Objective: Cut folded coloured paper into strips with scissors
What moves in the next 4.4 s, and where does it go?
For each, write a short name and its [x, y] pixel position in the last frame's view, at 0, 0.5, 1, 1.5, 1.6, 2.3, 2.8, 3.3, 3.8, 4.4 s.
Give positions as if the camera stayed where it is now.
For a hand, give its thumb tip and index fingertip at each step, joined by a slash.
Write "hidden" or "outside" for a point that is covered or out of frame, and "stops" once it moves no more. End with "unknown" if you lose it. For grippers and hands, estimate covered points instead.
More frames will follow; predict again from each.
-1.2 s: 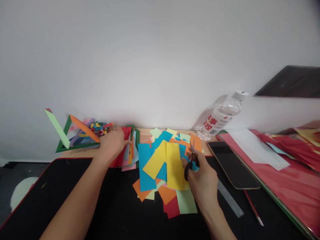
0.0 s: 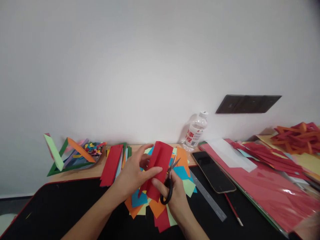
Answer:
black-handled scissors: [170, 179] [180, 172] [175, 179] [177, 174] [179, 172] [185, 171] [191, 170] [159, 189] [153, 196] [153, 196]
red folded paper sheet: [159, 169] [162, 172] [158, 180] [160, 167] [159, 165] [158, 160] [161, 158] [115, 130] [145, 146] [147, 147]
left hand: [160, 164]/[153, 144] [157, 165]/[160, 166] [164, 174]/[169, 172] [162, 163]/[160, 163] [161, 161]/[159, 160] [158, 162]/[156, 155] [163, 164]/[162, 157] [123, 134]/[118, 130] [146, 149]/[143, 148] [149, 150]/[146, 151]
right hand: [153, 180]/[157, 167] [166, 167]/[168, 161] [163, 178]/[159, 163] [159, 175]/[167, 157] [162, 171]/[168, 156] [171, 166]/[172, 157] [176, 163]/[180, 156] [146, 199]/[150, 179] [139, 214]/[138, 194] [138, 218]/[140, 195]

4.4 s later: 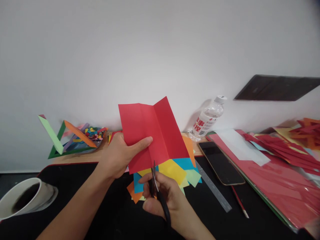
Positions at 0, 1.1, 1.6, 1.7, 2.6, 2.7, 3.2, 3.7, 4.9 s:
red folded paper sheet: [151, 134] [152, 135] [152, 135] [152, 135] [152, 135] [152, 135] [154, 138] [155, 138] [149, 141]
left hand: [153, 138]/[149, 138] [154, 140]/[149, 140] [153, 143]/[148, 141] [153, 143]/[149, 141] [153, 143]/[149, 140] [154, 143]/[149, 141] [157, 143]/[150, 146] [157, 142]/[151, 143] [149, 136]/[144, 138]
right hand: [139, 214]/[141, 186] [137, 212]/[141, 185] [137, 211]/[142, 186] [137, 211]/[142, 187] [138, 209]/[145, 195] [138, 209]/[145, 193] [138, 205]/[142, 186] [138, 202]/[144, 188] [136, 204]/[141, 193]

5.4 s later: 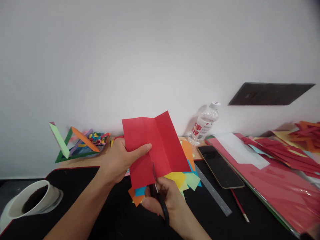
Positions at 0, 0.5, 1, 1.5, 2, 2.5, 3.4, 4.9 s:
black-handled scissors: [157, 191] [157, 191] [157, 191] [157, 191] [158, 194] [159, 193] [159, 192] [187, 172]
red folded paper sheet: [154, 147] [154, 147] [154, 147] [154, 147] [157, 154] [157, 153] [157, 153] [165, 146]
left hand: [153, 144]/[147, 148] [153, 144]/[146, 148] [152, 144]/[146, 147] [152, 143]/[147, 145] [155, 145]/[151, 146] [154, 145]/[151, 146] [154, 145]/[151, 145] [166, 154]/[164, 138]
right hand: [139, 204]/[150, 199] [139, 203]/[147, 198] [140, 199]/[144, 195] [140, 199]/[145, 196] [137, 209]/[147, 199] [139, 205]/[151, 201] [140, 199]/[149, 205] [172, 164]/[178, 154]

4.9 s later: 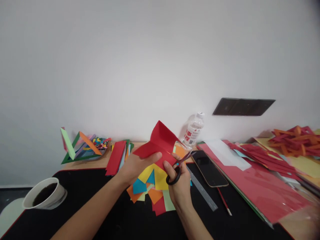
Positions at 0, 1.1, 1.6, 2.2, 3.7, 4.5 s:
black-handled scissors: [177, 168] [169, 162] [162, 151] [154, 168] [152, 181] [152, 181]
red folded paper sheet: [159, 147] [138, 150] [138, 141] [109, 132] [140, 142] [141, 143]
left hand: [158, 150]/[158, 140] [143, 149]/[141, 138] [143, 144]/[141, 136] [121, 131]/[115, 122] [148, 147]/[141, 140] [148, 148]/[140, 141]
right hand: [165, 162]/[170, 155] [153, 165]/[160, 149] [148, 151]/[154, 145] [138, 177]/[141, 164] [139, 194]/[141, 182] [139, 195]/[140, 182]

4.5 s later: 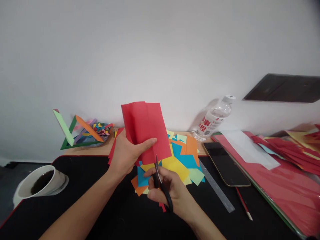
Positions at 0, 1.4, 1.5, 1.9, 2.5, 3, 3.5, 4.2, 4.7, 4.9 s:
red folded paper sheet: [146, 132] [147, 132] [146, 132] [150, 135] [149, 136] [149, 135] [149, 136] [154, 140] stops
left hand: [156, 140]/[146, 130] [156, 137]/[147, 129] [155, 136]/[147, 129] [159, 140]/[149, 134] [159, 139]/[149, 133] [159, 139]/[150, 134] [156, 136]/[150, 133] [160, 141]/[154, 138] stops
right hand: [144, 200]/[145, 180] [143, 198]/[148, 186] [143, 198]/[148, 186] [143, 201]/[145, 178] [143, 199]/[147, 183] [143, 200]/[148, 185] [143, 196]/[148, 185] [142, 199]/[157, 189] [142, 198]/[156, 189] [143, 197]/[150, 185]

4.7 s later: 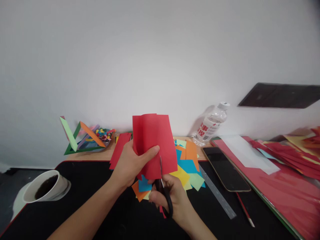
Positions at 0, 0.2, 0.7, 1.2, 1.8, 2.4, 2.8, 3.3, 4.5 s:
black-handled scissors: [163, 187] [163, 187] [163, 187] [164, 186] [167, 187] [167, 185] [167, 185] [168, 187] [172, 182]
red folded paper sheet: [154, 145] [154, 144] [155, 144] [155, 145] [158, 147] [158, 147] [158, 147] [146, 139] [159, 148]
left hand: [160, 145]/[154, 145] [160, 145]/[154, 145] [160, 145]/[155, 145] [158, 143]/[154, 142] [162, 148]/[157, 142] [162, 147]/[158, 144] [162, 147]/[158, 143] [152, 141]/[147, 136] [163, 148]/[161, 146]
right hand: [144, 200]/[157, 192] [144, 199]/[151, 189] [145, 198]/[150, 188] [145, 198]/[150, 191] [147, 199]/[156, 198] [148, 191]/[156, 202] [149, 190]/[158, 201] [158, 199]/[153, 167] [161, 199]/[157, 173]

